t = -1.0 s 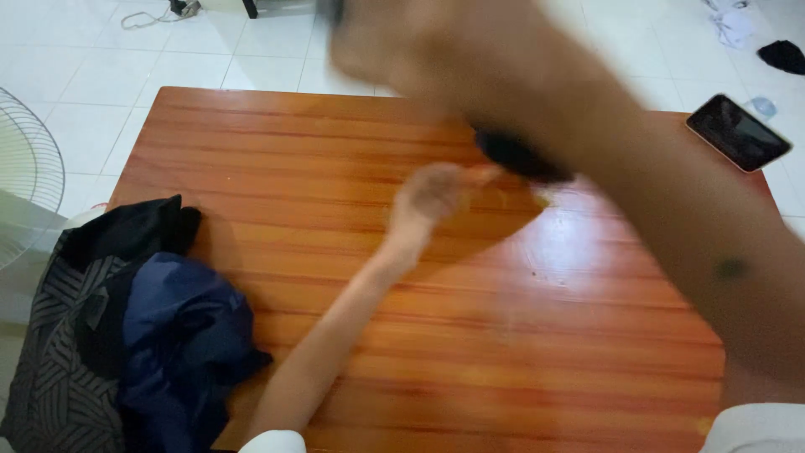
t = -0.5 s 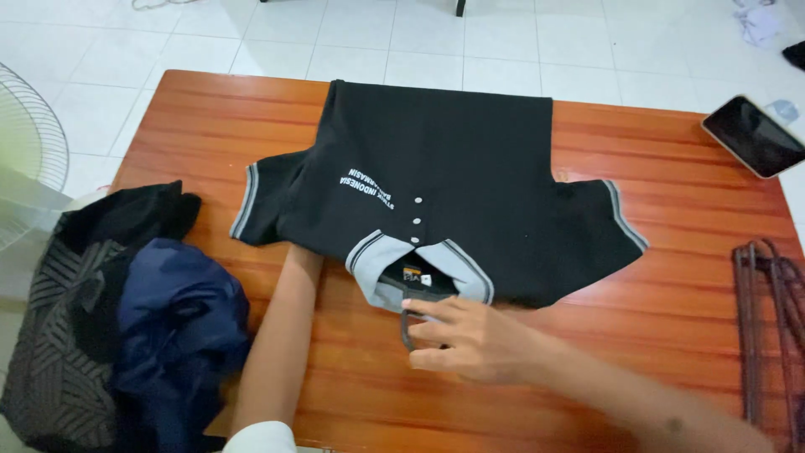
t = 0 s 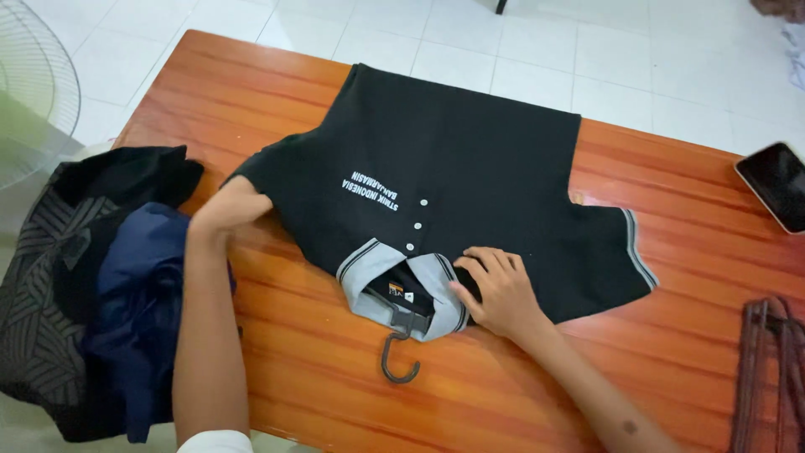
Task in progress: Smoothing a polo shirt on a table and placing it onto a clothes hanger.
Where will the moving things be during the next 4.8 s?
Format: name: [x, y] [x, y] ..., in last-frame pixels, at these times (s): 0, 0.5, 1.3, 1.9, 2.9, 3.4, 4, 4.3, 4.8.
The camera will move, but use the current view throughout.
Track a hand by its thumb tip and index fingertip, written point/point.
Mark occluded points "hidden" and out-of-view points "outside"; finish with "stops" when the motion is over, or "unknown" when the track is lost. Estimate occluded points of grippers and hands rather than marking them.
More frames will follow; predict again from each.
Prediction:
black polo shirt with grey collar on a hanger: [453, 195] [447, 168] [380, 127] [379, 123] [376, 117] stops
black shirt with grey geometric pattern: [60, 277] [60, 277] [60, 277] [60, 277] [60, 277] [60, 277] [140, 293] [119, 270] [280, 286]
left hand: [281, 191]/[296, 161] [230, 58]/[262, 65] [150, 89]/[150, 91] [195, 128]/[184, 126] [171, 32]/[173, 24] [179, 284]/[133, 257] [73, 281]/[60, 283] outside [442, 158]/[428, 132]
right hand: [453, 283]/[460, 262] [472, 297]/[465, 260] [426, 226]/[404, 177] [421, 221]/[390, 199] [425, 196]/[421, 197] [436, 188]/[430, 188] [467, 204]/[464, 211] [478, 210]/[475, 213] [440, 267]/[427, 230]

